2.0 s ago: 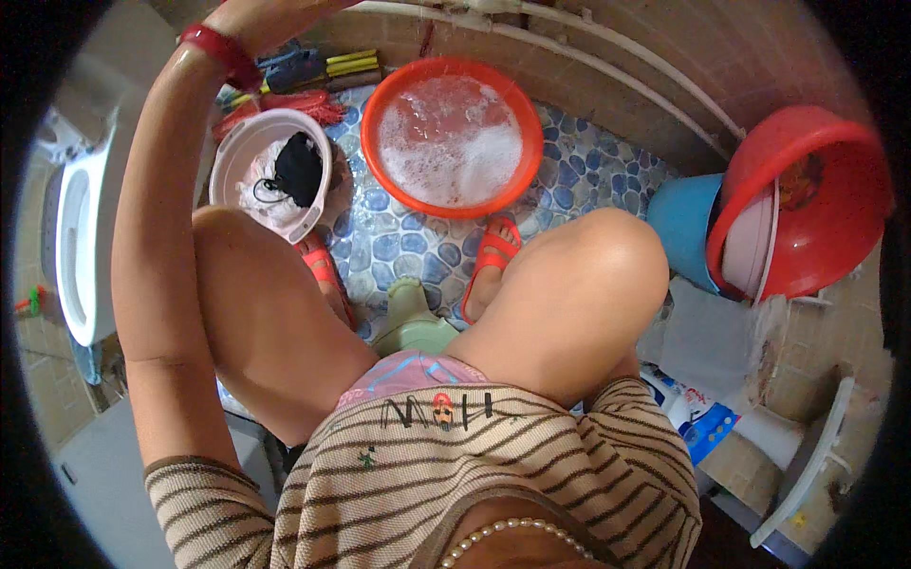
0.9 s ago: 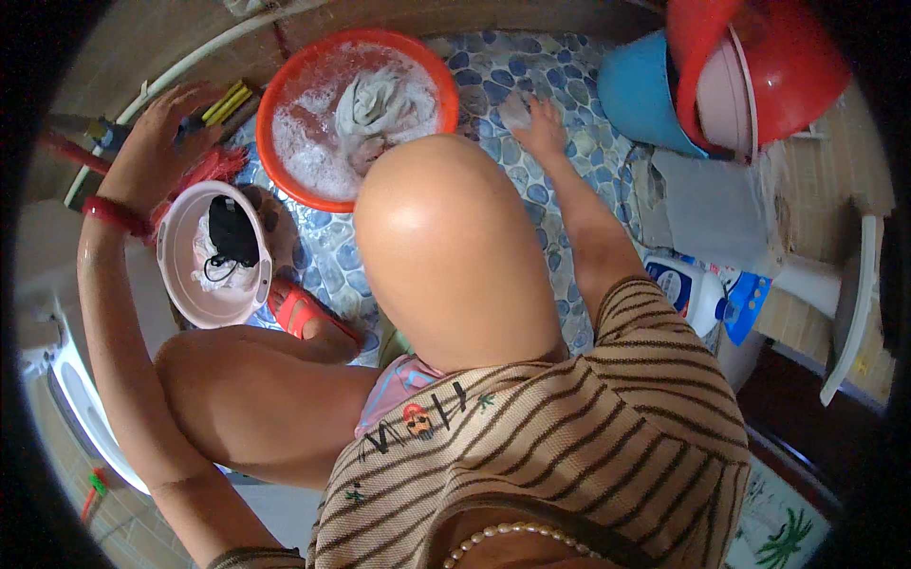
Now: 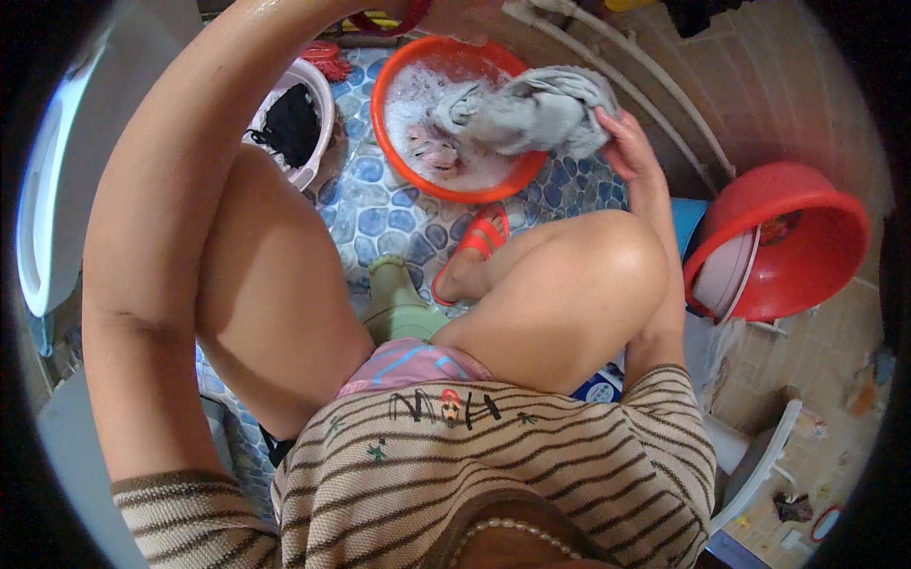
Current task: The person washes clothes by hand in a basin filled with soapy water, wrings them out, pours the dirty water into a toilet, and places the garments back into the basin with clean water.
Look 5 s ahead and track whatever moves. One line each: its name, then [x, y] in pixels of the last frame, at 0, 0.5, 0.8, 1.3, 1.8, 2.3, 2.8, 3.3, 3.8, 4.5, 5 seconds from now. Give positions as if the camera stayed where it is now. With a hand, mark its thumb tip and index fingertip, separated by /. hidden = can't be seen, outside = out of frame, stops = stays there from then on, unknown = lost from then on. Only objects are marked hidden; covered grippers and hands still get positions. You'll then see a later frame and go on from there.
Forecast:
light grey cloth: [548, 111] [435, 118] [464, 116] [447, 120] [459, 125] [448, 130] [452, 100] [429, 120] [444, 120] [459, 122] [437, 116]
left hand: [472, 35]/[463, 19] [449, 22]/outside [416, 47]/[457, 17] [415, 178]/[443, 146] [435, 133]/[456, 99] [405, 129]/[403, 118] [420, 57]/[436, 55] [408, 131]/[419, 112] [424, 127]/[431, 112] [449, 127]/[465, 93] [402, 135]/[407, 124]
right hand: [592, 111]/[578, 102] [445, 137]/[455, 89] [446, 149]/[462, 105] [461, 124]/[464, 105] [468, 140]/[467, 128] [460, 134]/[456, 133] [487, 132]/[490, 118] [458, 141]/[455, 119] [457, 132]/[457, 118] [478, 120]/[476, 102] [476, 127]/[474, 113]

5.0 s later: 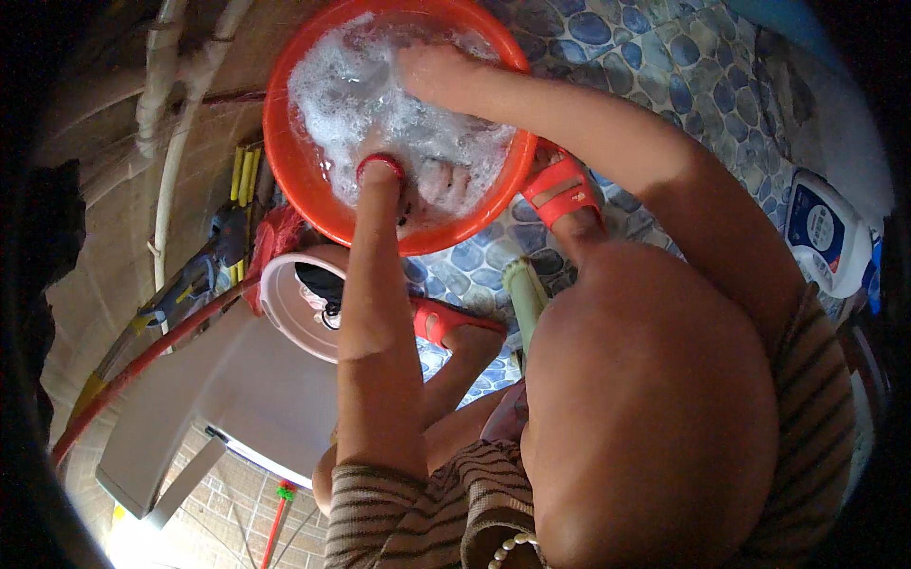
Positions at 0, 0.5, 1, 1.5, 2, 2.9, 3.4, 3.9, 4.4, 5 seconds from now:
light grey cloth: [399, 102] [386, 83] [405, 82] [376, 218] [389, 176] [385, 114] [387, 132] [420, 117] stops
left hand: [406, 146]/[398, 127] [375, 121]/[352, 101] [404, 112]/[401, 105] [329, 192]/[358, 151] [365, 144]/[387, 118] [374, 112]/[395, 91] [360, 141]/[374, 113] [381, 123]/[405, 98] [473, 146]/[455, 115] [397, 135]/[442, 99]
right hand: [429, 77]/[410, 67] [419, 87]/[391, 72] [412, 79]/[398, 66] [388, 278]/[356, 268] [359, 172]/[360, 147] [409, 110]/[389, 94] [398, 89]/[390, 71] [407, 62]/[385, 77] [390, 85]/[379, 77] [438, 18]/[368, 38]

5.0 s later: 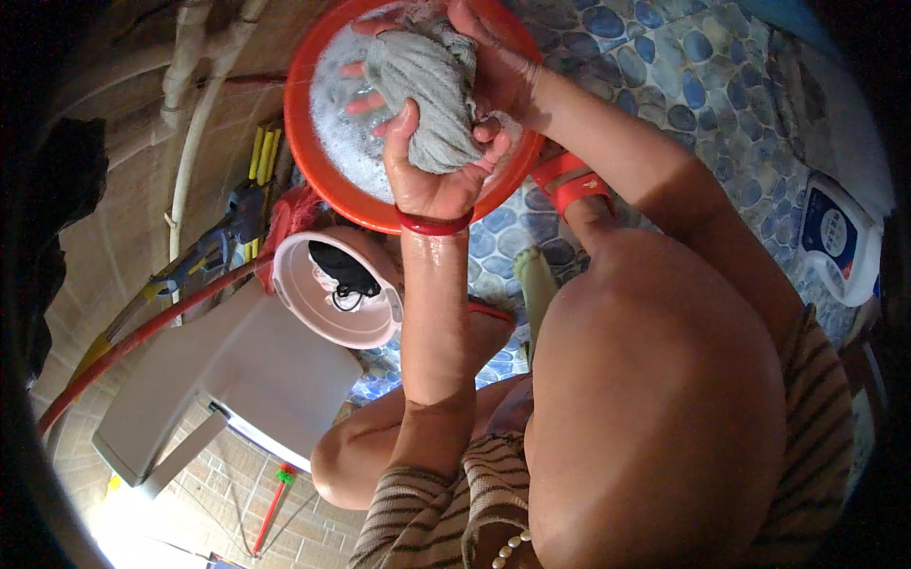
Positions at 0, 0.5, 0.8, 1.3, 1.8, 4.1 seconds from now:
light grey cloth: [424, 97] [443, 109] [422, 112] [436, 58] [613, 32] [719, 83]
left hand: [405, 111]/[450, 79] [477, 111]/[471, 91] [468, 102]/[453, 92] [475, 93]/[455, 90] [528, 110]/[482, 40] [323, 103]/[355, 74]
right hand: outside/[379, 20] [370, 86]/[381, 72] [364, 85]/[381, 75] [422, 49]/[433, 54] [605, 24]/outside [367, 129]/[341, 119]

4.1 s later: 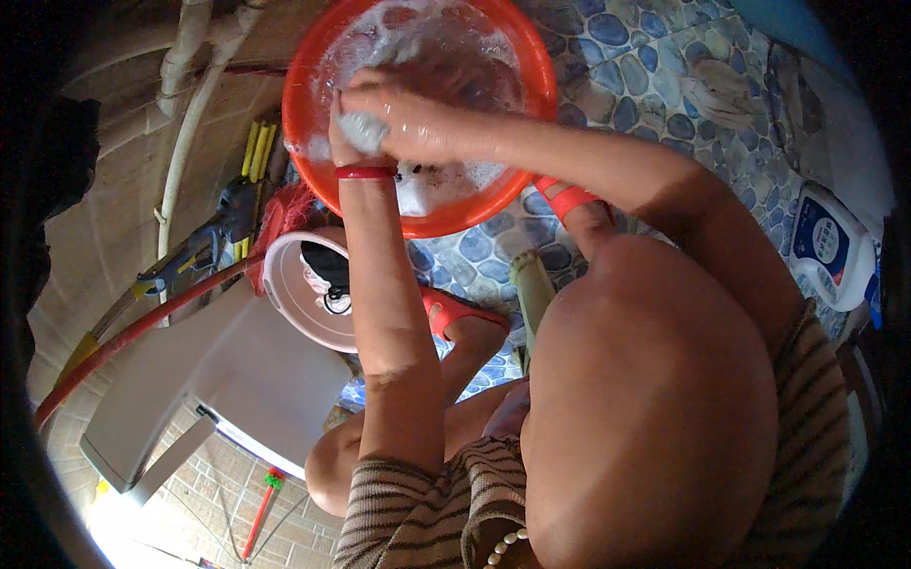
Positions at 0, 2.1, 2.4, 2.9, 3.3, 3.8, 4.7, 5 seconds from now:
light grey cloth: [367, 128] [381, 116] [441, 83] [448, 90] [440, 91] [484, 93] [421, 91] [560, 22]
left hand: [331, 94]/[366, 66] [387, 116]/[377, 99] [361, 89]/[412, 65] [459, 113]/[465, 82] [393, 114]/[461, 73] [415, 140]/[475, 79] [467, 93]/[442, 93] [582, 104]/[514, 31]
right hand: [377, 123]/[351, 110] [411, 89]/[392, 64] [466, 18]/[433, 29] [421, 38]/[429, 22] outside/[397, 3] outside/[394, 23] [375, 74]/[384, 56] [536, 62]/[548, 2]

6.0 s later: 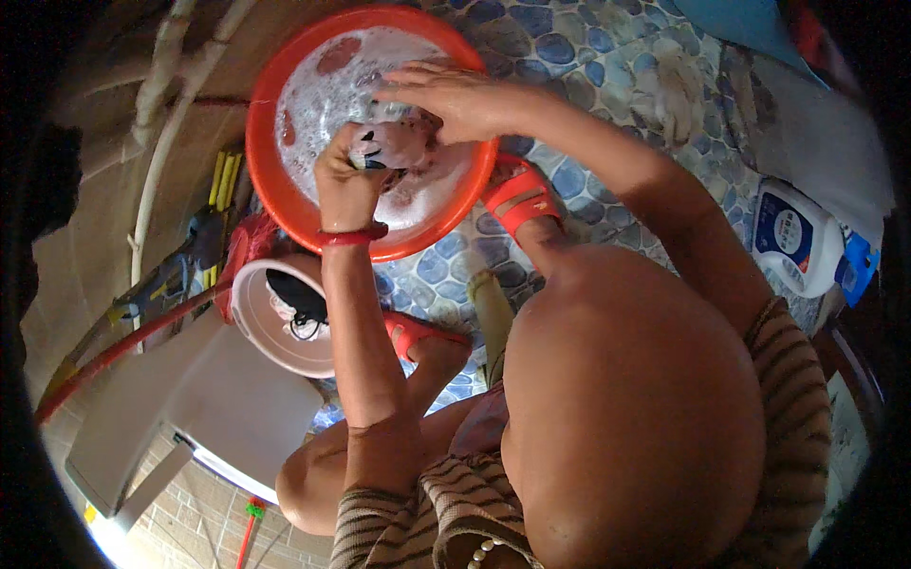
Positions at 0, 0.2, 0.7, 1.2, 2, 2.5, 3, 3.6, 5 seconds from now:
pink garment with black spots: [391, 145] [304, 151] [351, 153] [362, 138] [325, 178] [360, 133] [364, 120] [330, 196] [320, 178]
left hand: [394, 156]/[390, 132] [271, 154]/[253, 138] [357, 153]/[319, 121] [307, 147]/[334, 122] [317, 154]/[337, 130] [373, 155]/[341, 126] [335, 140]/[334, 133] [315, 169]/[333, 142] [306, 156]/[349, 124]
right hand: [434, 124]/[391, 85] [418, 178]/[357, 133] [377, 122]/[358, 89] [349, 130]/[343, 122] [318, 177]/[326, 155] [387, 111]/[387, 108] [361, 125]/[357, 122] [318, 253]/[318, 237] [337, 170]/[313, 157]

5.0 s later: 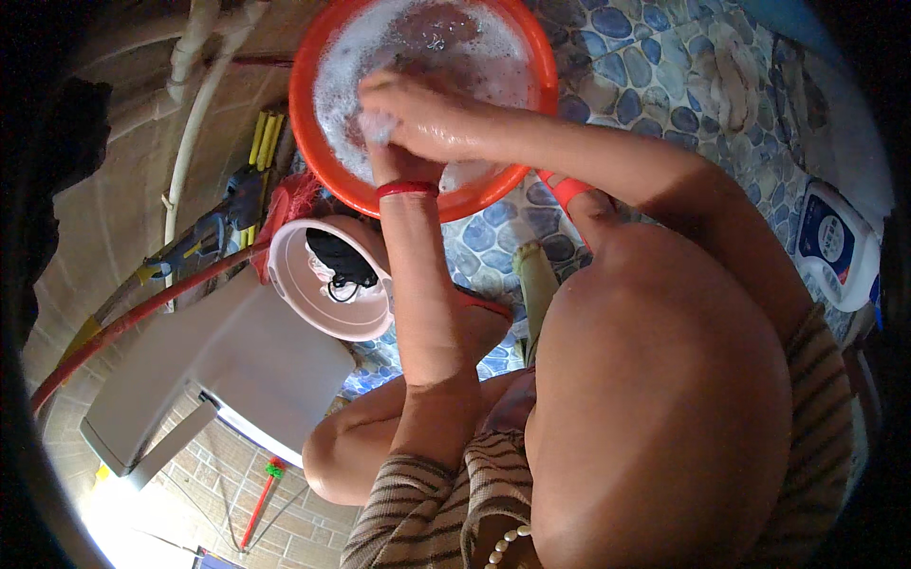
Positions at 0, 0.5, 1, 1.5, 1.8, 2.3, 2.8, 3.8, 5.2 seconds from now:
pink garment with black spots: [379, 125] [407, 103] [452, 114] [443, 101] [445, 112] [471, 99] [452, 103] [402, 127] [752, 91]
left hand: [361, 109]/[407, 81] [336, 136]/[361, 105] [383, 89]/[430, 73] [493, 123]/[463, 99] [494, 126]/[481, 99] [436, 118]/[491, 79] [496, 116]/[482, 92] [449, 103]/[360, 106] [362, 166]/[327, 181]
right hand: [394, 124]/[368, 110] [443, 102]/[424, 78] [428, 66]/[405, 71] [418, 93]/[412, 80] [398, 85]/[413, 75] [434, 19]/[375, 54] [372, 70]/[361, 74] [368, 101]/[375, 50] [593, 15]/outside

